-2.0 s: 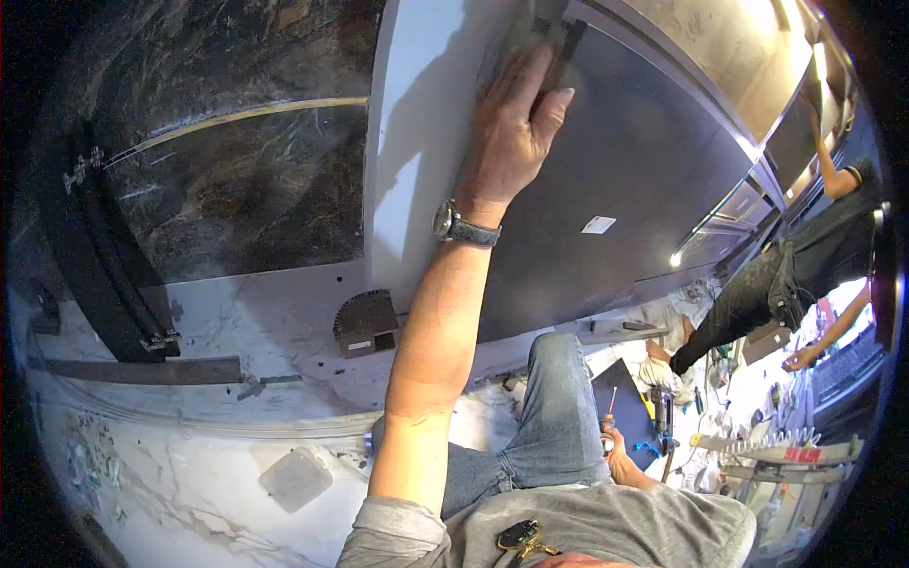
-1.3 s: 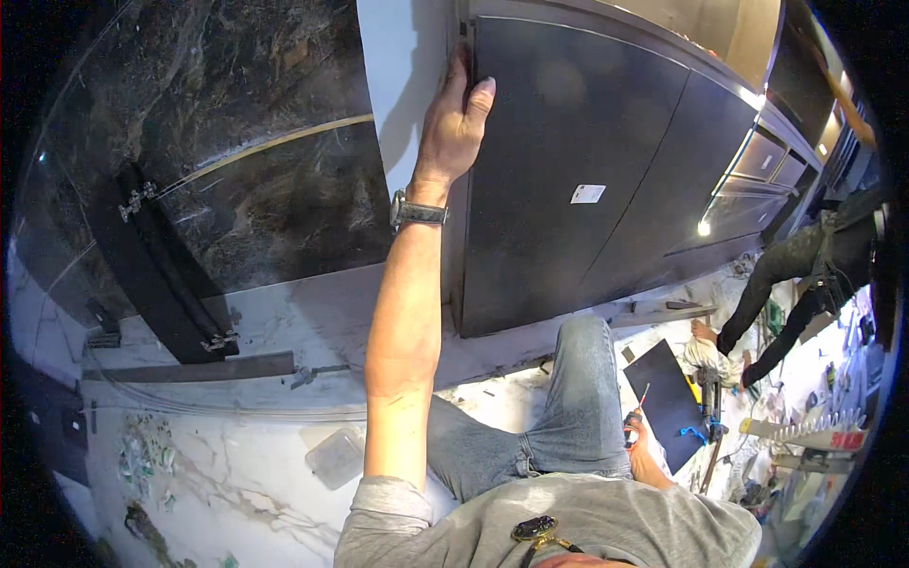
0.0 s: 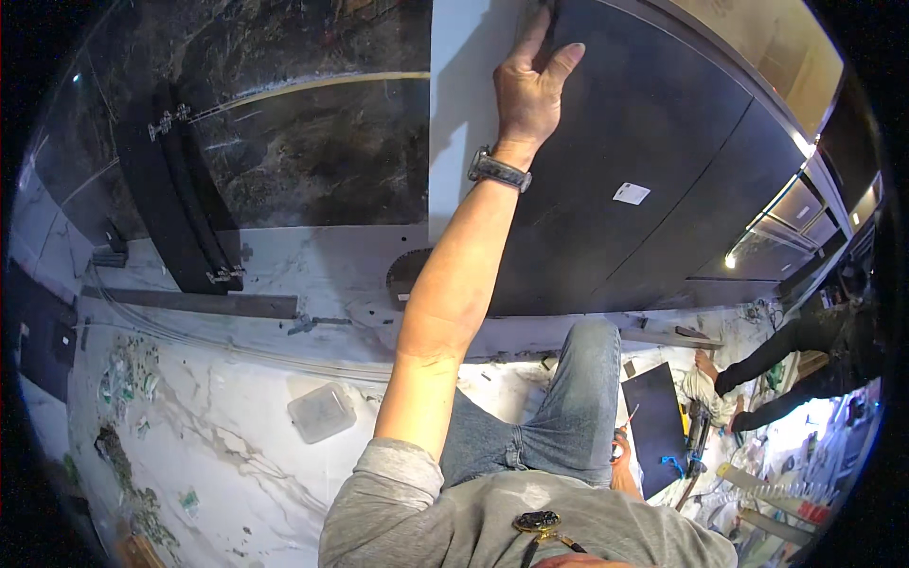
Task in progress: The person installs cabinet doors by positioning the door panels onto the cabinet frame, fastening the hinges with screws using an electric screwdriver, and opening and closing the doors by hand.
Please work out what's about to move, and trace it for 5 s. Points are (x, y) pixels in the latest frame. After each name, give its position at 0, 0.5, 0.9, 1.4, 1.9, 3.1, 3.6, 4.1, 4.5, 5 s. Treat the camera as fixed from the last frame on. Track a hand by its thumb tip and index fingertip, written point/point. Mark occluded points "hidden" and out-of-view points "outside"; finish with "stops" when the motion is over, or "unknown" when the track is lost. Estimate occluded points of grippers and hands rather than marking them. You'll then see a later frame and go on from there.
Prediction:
gray and orange electric screwdriver: (619, 446) (624, 448) (622, 450) (623, 444) (639, 461) (629, 467) (669, 521) (685, 508) (674, 431) (680, 408)
left hand: (593, 61)/(549, 4) (589, 55)/(549, 10) (567, 98)/(537, 62) (484, 305)/(473, 281) (474, 317)/(466, 301) (560, 195)/(543, 155) unknown
right hand: (620, 435)/(616, 433) (623, 437)/(616, 436) (624, 440)/(620, 436) (625, 434)/(622, 430) (642, 449)/(638, 450) (642, 458)/(634, 459) (677, 518)/(672, 508) (682, 521)/(681, 489) (673, 445)/(657, 421) (681, 413)/(668, 396)

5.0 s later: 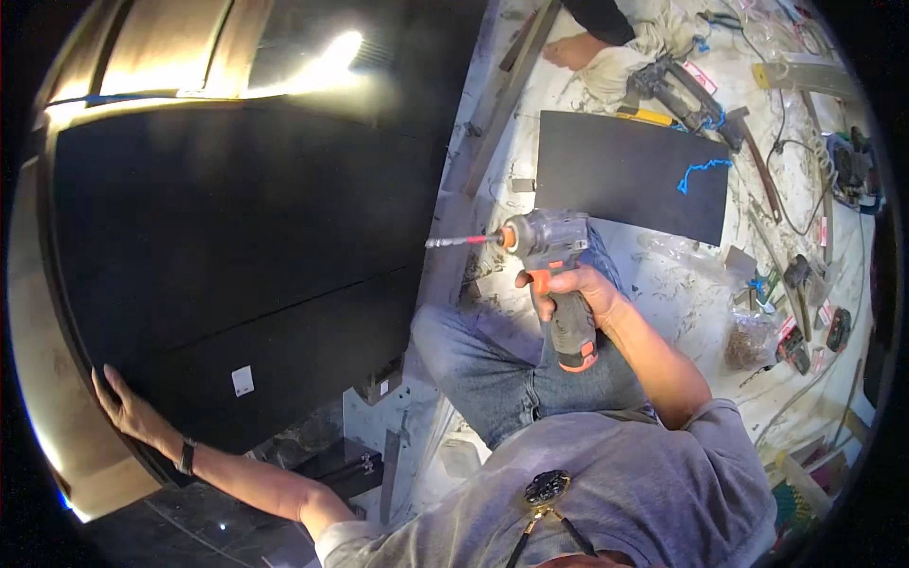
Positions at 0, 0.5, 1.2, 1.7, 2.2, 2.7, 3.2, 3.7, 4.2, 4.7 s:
gray and orange electric screwdriver: (558, 263) (563, 244) (605, 231) (597, 237) (593, 210) (614, 224) outside (189, 337) (182, 263) (170, 254)
plain black cabinet door: (249, 206) (249, 206) (249, 206) (246, 214) (230, 236) (188, 311) (209, 88) (181, 89) stops
left hand: (104, 370)/(93, 367) (104, 370)/(93, 369) (102, 361)/(89, 360) (100, 366)/(87, 369) (100, 369)/(86, 367) (93, 413)/(67, 421) unknown
right hand: (558, 285)/(525, 275) (571, 261)/(544, 249) (605, 242)/(580, 221) (598, 252)/(574, 230) (592, 218)/(571, 199) (619, 238)/(599, 207) outside (231, 343)/(195, 322) (228, 259)/(204, 228) (214, 265)/(202, 233)

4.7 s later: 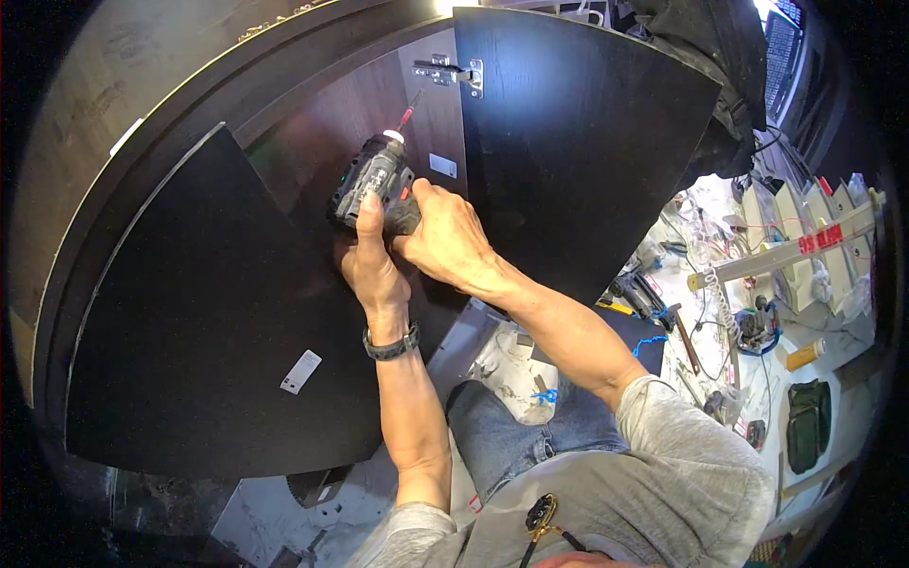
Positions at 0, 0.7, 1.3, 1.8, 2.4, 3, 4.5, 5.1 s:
gray and orange electric screwdriver: (375, 185) (377, 168) (373, 153) (374, 158) (366, 142) (361, 145) (366, 143) (390, 170)
left hand: (370, 203)/(376, 187) (407, 178)/(381, 171) (398, 165)/(369, 163) (403, 167)/(379, 162) (391, 153)/(373, 144) (389, 160)/(350, 156) (391, 155)/(365, 157) (429, 196)/(388, 173)
right hand: (405, 234)/(422, 203) (414, 193)/(422, 184) (410, 186)/(421, 173) (411, 189)/(422, 178) (381, 189)/(405, 173) (384, 190)/(401, 174) (390, 183)/(405, 174) (418, 216)/(432, 196)

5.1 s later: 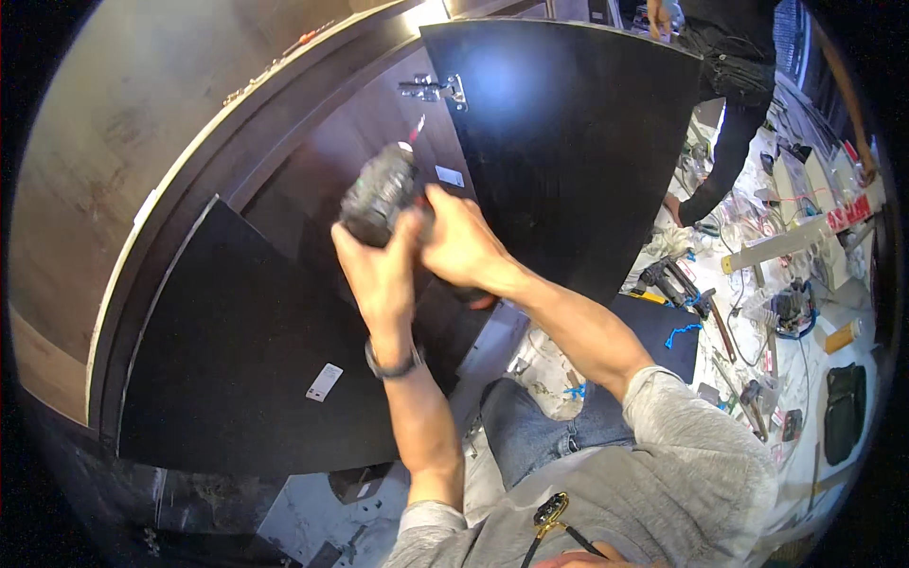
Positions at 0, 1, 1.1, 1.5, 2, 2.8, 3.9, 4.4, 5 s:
gray and orange electric screwdriver: (384, 196) (627, 423) (626, 420) (620, 412) (623, 405) (627, 398) (629, 398) stops
plain black cabinet door: (568, 149) (504, 199) (445, 211) (411, 227) (443, 249) stops
left hand: (419, 218)/(383, 199) (577, 338)/(563, 323) (533, 341)/(522, 331) (486, 349)/(477, 334) (534, 426)/(519, 415) (543, 425)/(529, 419) (446, 380)/(436, 365) unknown
right hand: (417, 235)/(430, 214) (630, 444)/(617, 430) (632, 441)/(620, 428) (624, 433)/(616, 424) (626, 425)/(620, 421) (630, 416)/(618, 405) (630, 415)/(618, 406) (633, 415)/(619, 404) (639, 419)/(617, 409)

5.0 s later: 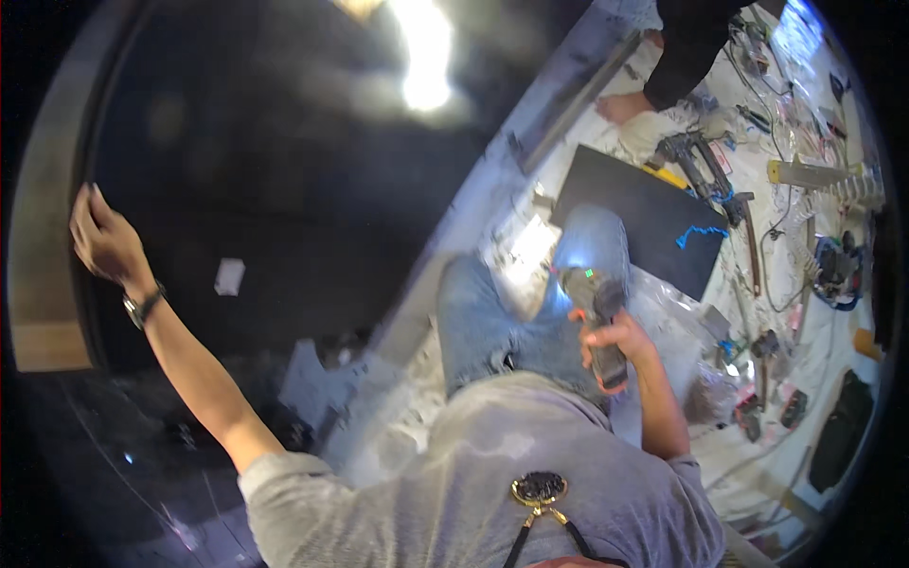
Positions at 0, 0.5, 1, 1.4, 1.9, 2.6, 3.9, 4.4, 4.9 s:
gray and orange electric screwdriver: (599, 312) (653, 268) (663, 238) (661, 254) (656, 269) (653, 266) (656, 239) (656, 246) (660, 234)
glowing LED light strip: (426, 35) (426, 35) (426, 35) (426, 35) (426, 35) (426, 35) hidden hidden outside
left hand: (91, 189)/(85, 187) (87, 193)/(77, 203) (65, 202)/(59, 218) (118, 137)/(68, 135) (368, 79)/(370, 45) (389, 85)/(398, 67) unknown
right hand: (592, 343)/(576, 316) (648, 284)/(628, 260) (652, 238)/(648, 227) (661, 246)/(654, 241) (668, 259)/(661, 248) (668, 249)/(663, 243) (663, 221)/(660, 218) (665, 231)/(663, 225) (662, 222)/(658, 221)

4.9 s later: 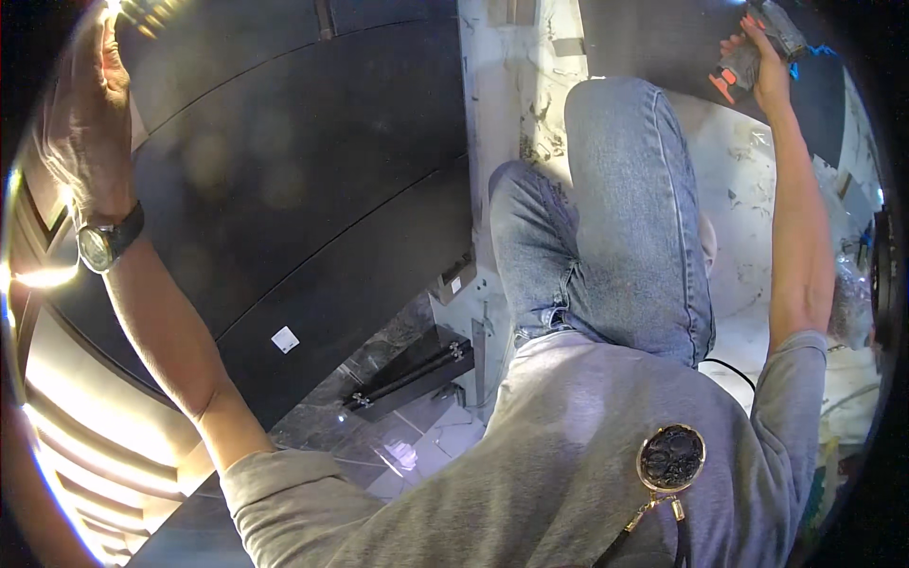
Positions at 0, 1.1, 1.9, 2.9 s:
gray and orange electric screwdriver: (753, 45) (778, 65) (641, 108) (579, 181)
left hand: (113, 65)/(109, 51) (297, 382)/(298, 396) (329, 350)/(334, 352) (183, 373)/(165, 377)
right hand: (748, 28)/(742, 26) (776, 37)/(768, 38) (640, 141)/(640, 112) (594, 217)/(584, 194)

